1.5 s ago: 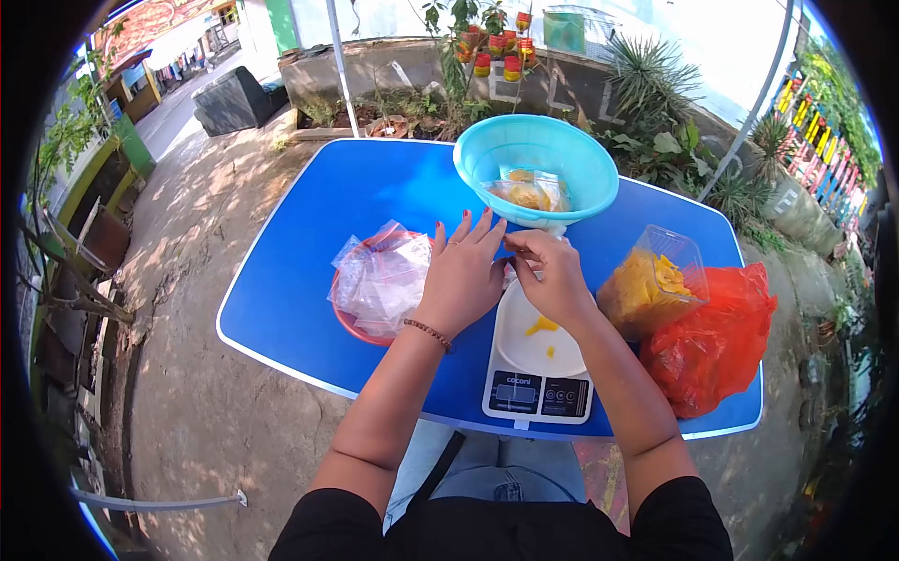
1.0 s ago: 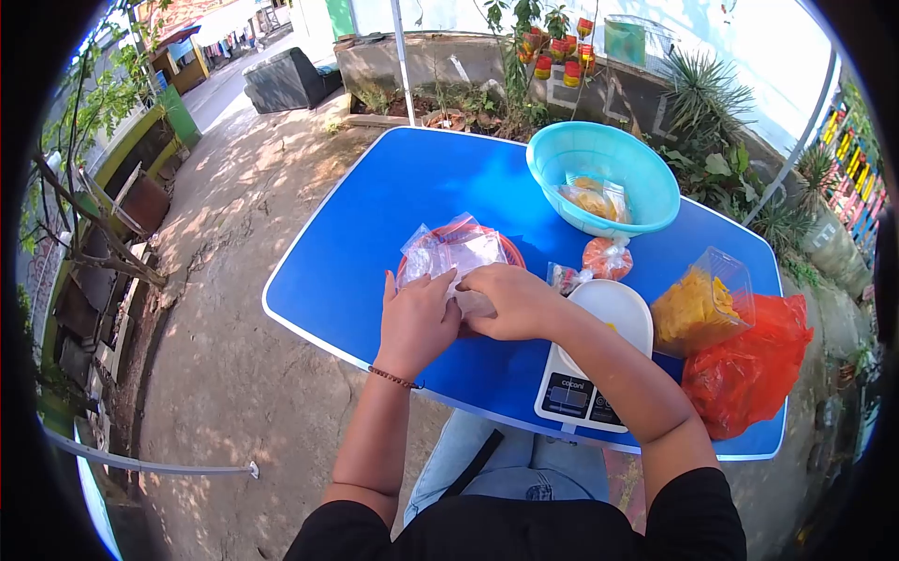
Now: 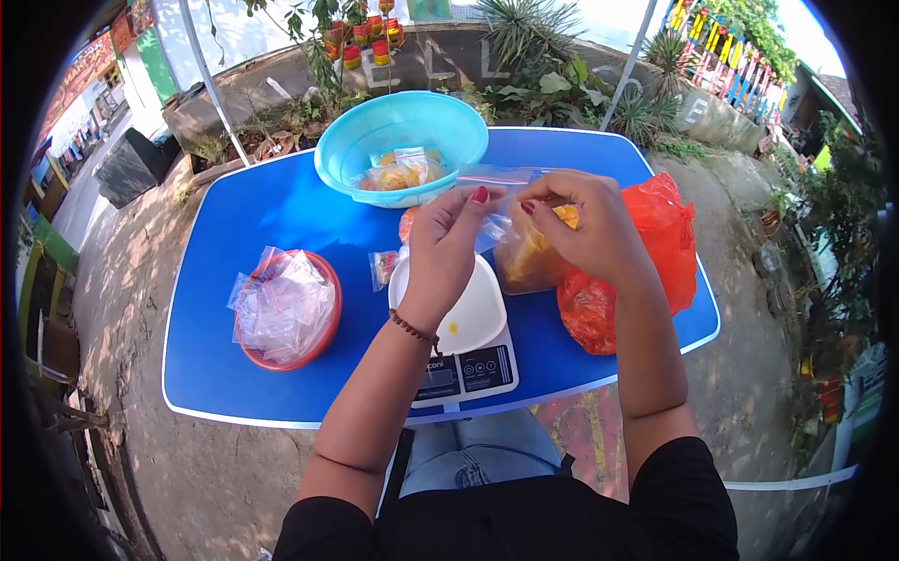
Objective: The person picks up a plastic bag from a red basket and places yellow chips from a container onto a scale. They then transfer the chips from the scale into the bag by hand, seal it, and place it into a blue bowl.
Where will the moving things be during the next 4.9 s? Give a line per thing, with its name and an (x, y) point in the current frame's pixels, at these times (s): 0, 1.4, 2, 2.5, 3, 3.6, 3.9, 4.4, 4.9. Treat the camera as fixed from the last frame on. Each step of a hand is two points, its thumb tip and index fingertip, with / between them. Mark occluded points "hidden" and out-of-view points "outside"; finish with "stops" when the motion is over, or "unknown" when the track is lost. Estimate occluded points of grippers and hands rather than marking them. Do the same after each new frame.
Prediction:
small clear zip bag: (494, 199) (522, 177) (374, 201) (377, 251) (381, 250) (381, 259) stops
handful of yellow chips: hidden (545, 211) (466, 245) (439, 287) (438, 289) (435, 296) stops
left hand: (482, 192)/(499, 193) (510, 171)/(534, 171) (358, 199)/(384, 182) (360, 251)/(377, 242) (367, 247)/(373, 233) (370, 253)/(371, 243) stops
right hand: (532, 208)/(526, 198) (557, 208)/(549, 198) (476, 238)/(461, 223) (452, 280)/(437, 270) (453, 285)/(442, 268) (456, 280)/(443, 271) (456, 283)/(446, 273) (456, 295)/(437, 285) (459, 283)/(446, 275)

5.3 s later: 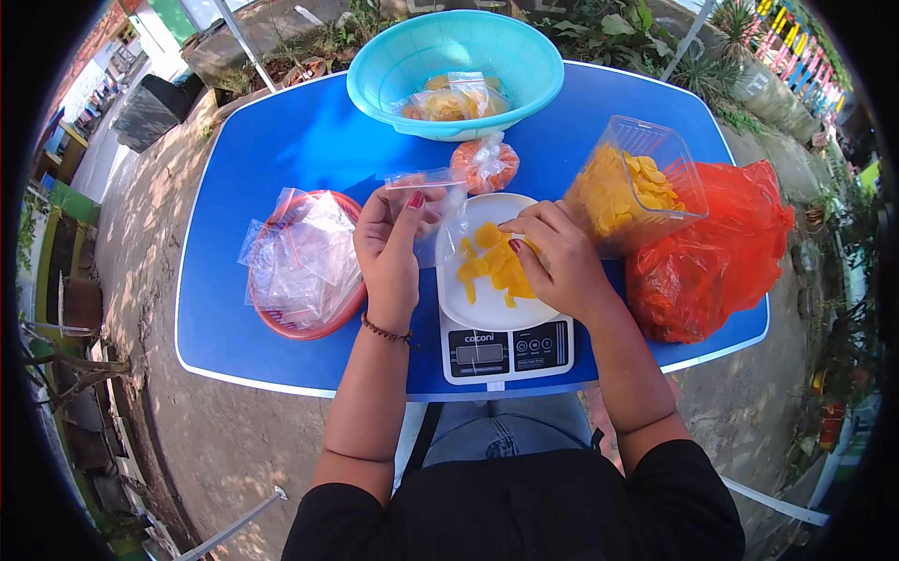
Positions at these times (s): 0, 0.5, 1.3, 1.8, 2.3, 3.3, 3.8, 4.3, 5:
small clear zip bag: (431, 209) (432, 210) (431, 209) (432, 209) (430, 209) (623, 160) (439, 198) (434, 222) (441, 222)
handful of yellow chips: (494, 264) (500, 261) (507, 268) (494, 262) (491, 258) (491, 258) (491, 258) (469, 269) (475, 276)
left hand: (416, 199)/(418, 189) (416, 202)/(418, 187) (416, 200)/(418, 190) (416, 200)/(421, 191) (417, 199)/(421, 189) (601, 151)/(600, 132) (424, 190)/(425, 172) (427, 215)/(427, 198) (431, 219)/(431, 202)
right hand: (517, 245)/(510, 235) (502, 275)/(502, 247) (514, 293)/(510, 259) (518, 270)/(509, 254) (525, 246)/(522, 230) (678, 168)/(689, 157) (510, 246)/(511, 234) (486, 281)/(479, 263) (507, 272)/(505, 260)

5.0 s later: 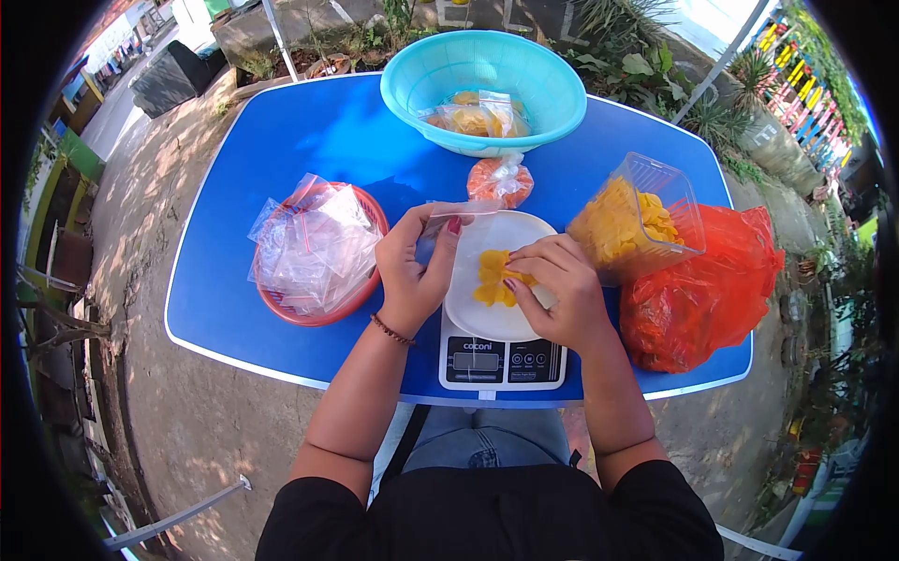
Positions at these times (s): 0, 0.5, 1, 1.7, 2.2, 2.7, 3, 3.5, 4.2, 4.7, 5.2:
small clear zip bag: (461, 229) (453, 227) (454, 233) (453, 234) (460, 236) (483, 271) (493, 269) (452, 231) (483, 279) (491, 274) (461, 235)
handful of yellow chips: (499, 278) (503, 284) (525, 302) stops
left hand: (451, 224)/(454, 209) (444, 214)/(447, 201) (443, 215)/(451, 202) (443, 214)/(451, 202) (448, 213)/(458, 210) (500, 280)/(491, 250) (498, 267)/(495, 239) (439, 210)/(456, 204) (497, 277)/(499, 254) (497, 269)/(506, 251) (445, 216)/(464, 208)
right hand: (515, 284)/(515, 272) (520, 276)/(519, 268) (514, 298)/(509, 280) (523, 306)/(511, 282) (514, 318)/(512, 305) (555, 259)/(562, 247) (543, 266)/(542, 247) (511, 277)/(504, 261) (559, 253)/(562, 244) (541, 272)/(537, 257) (519, 281)/(517, 269)

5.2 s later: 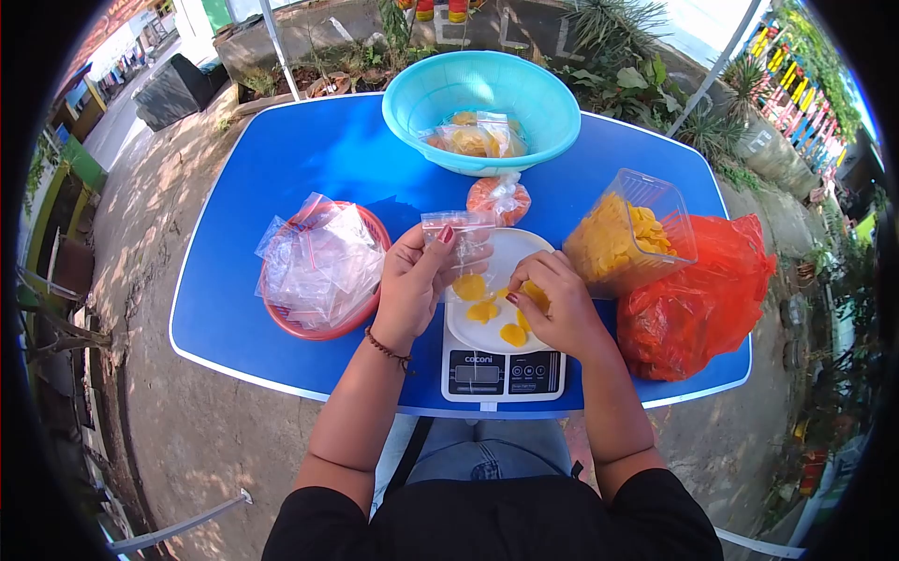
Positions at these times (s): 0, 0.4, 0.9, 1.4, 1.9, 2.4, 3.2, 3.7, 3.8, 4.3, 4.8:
small clear zip bag: (461, 252) (487, 287) (494, 286) (484, 279) (459, 245) (484, 281) (461, 249) (474, 267) (483, 281) (497, 292) (456, 248)
left hand: (446, 234)/(464, 226) (498, 291)/(495, 264) (501, 290)/(502, 259) (482, 267)/(489, 243) (467, 257)/(469, 226) (494, 280)/(496, 267) (444, 234)/(472, 226) (472, 256)/(485, 254) (488, 275)/(492, 267) (510, 307)/(506, 280) (438, 230)/(462, 221)
right hand: (518, 296)/(515, 283) (546, 276)/(560, 263) (534, 290)/(534, 274) (507, 302)/(518, 263) (535, 299)/(522, 276) (543, 272)/(543, 263) (520, 309)/(511, 284) (525, 288)/(523, 276) (538, 272)/(540, 262) (528, 292)/(531, 277) (514, 315)/(510, 301)

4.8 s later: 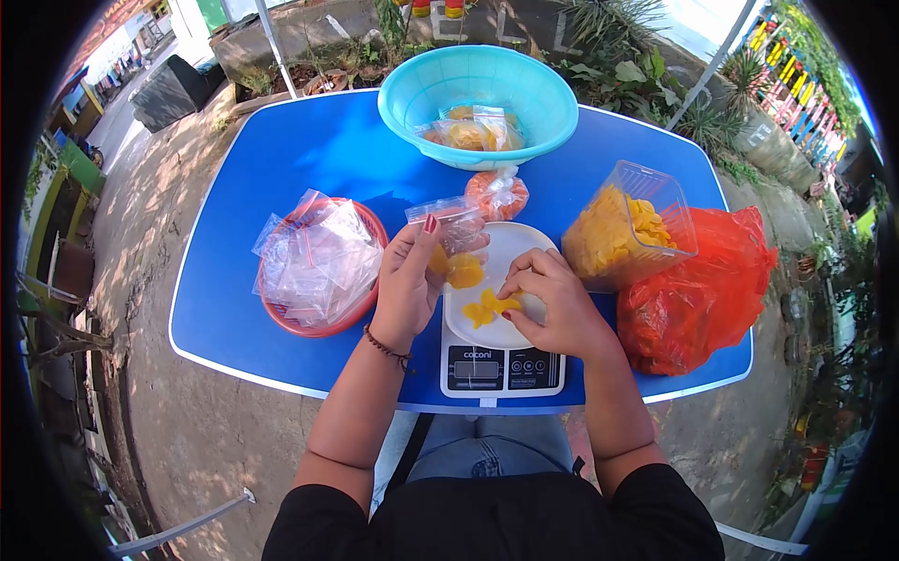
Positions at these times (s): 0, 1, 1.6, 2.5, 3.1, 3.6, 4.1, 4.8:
small clear zip bag: (452, 243) (462, 248) (480, 277) (443, 239) (486, 285) (466, 256) (490, 273) (459, 247)
handful of yellow chips: (489, 307) (489, 307) (489, 307) (485, 305) (497, 304) (469, 279) (490, 290) (463, 268)
left hand: (434, 225)/(458, 215) (450, 235)/(464, 224) (492, 274)/(490, 251) (415, 219)/(440, 210) (501, 290)/(498, 257) (465, 251)/(470, 229) (492, 278)/(493, 251) (448, 233)/(464, 223)
right hand: (513, 309)/(508, 295) (530, 293)/(518, 270) (539, 261)/(533, 247) (487, 320)/(482, 302) (545, 263)/(555, 256) (515, 303)/(511, 284) (528, 275)/(525, 264) (516, 294)/(511, 275)

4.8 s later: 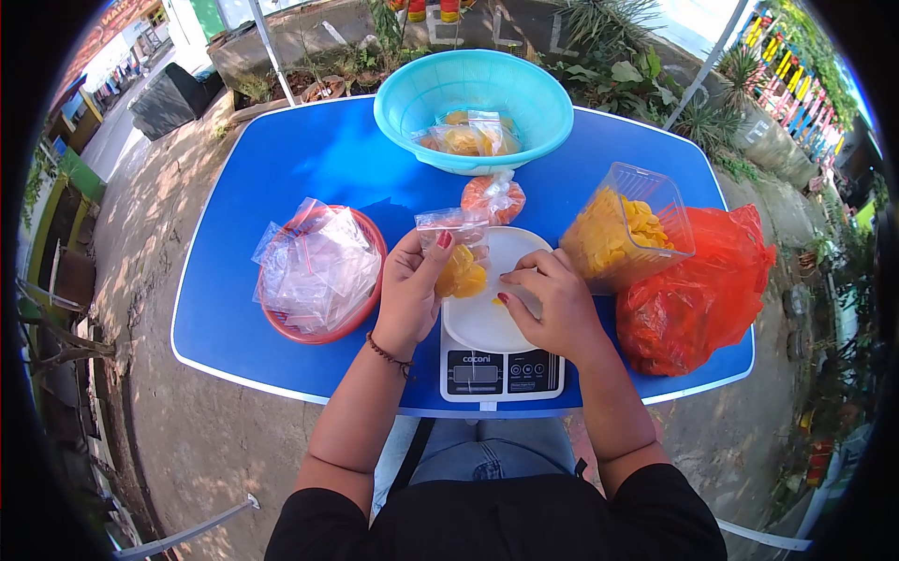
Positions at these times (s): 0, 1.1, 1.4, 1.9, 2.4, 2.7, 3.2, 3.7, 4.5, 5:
small clear zip bag: (455, 252) (479, 280) (492, 289) (493, 276) (496, 273) (504, 290) (513, 291) (515, 297) (504, 300) (504, 303)
handful of yellow chips: (459, 273) (472, 291) (475, 296) (493, 292) (496, 291) (500, 307) (510, 300) (516, 308) (485, 308) (494, 312)
left hand: (444, 239)/(460, 228) (494, 286)/(489, 254) (508, 306)/(503, 266) (498, 285)/(494, 242) (486, 271)/(488, 250) (488, 277)/(493, 268) (492, 278)/(495, 277) (508, 297)/(509, 293) (501, 301)/(501, 293) (511, 296)/(501, 294)
right hand: (513, 298)/(508, 279) (548, 269)/(552, 261) (527, 284)/(526, 278) (527, 281)/(531, 276) (516, 296)/(519, 289) (539, 280)/(540, 276) (537, 286)/(540, 286) (532, 299)/(536, 295) (524, 304)/(530, 298) (532, 304)/(537, 299)

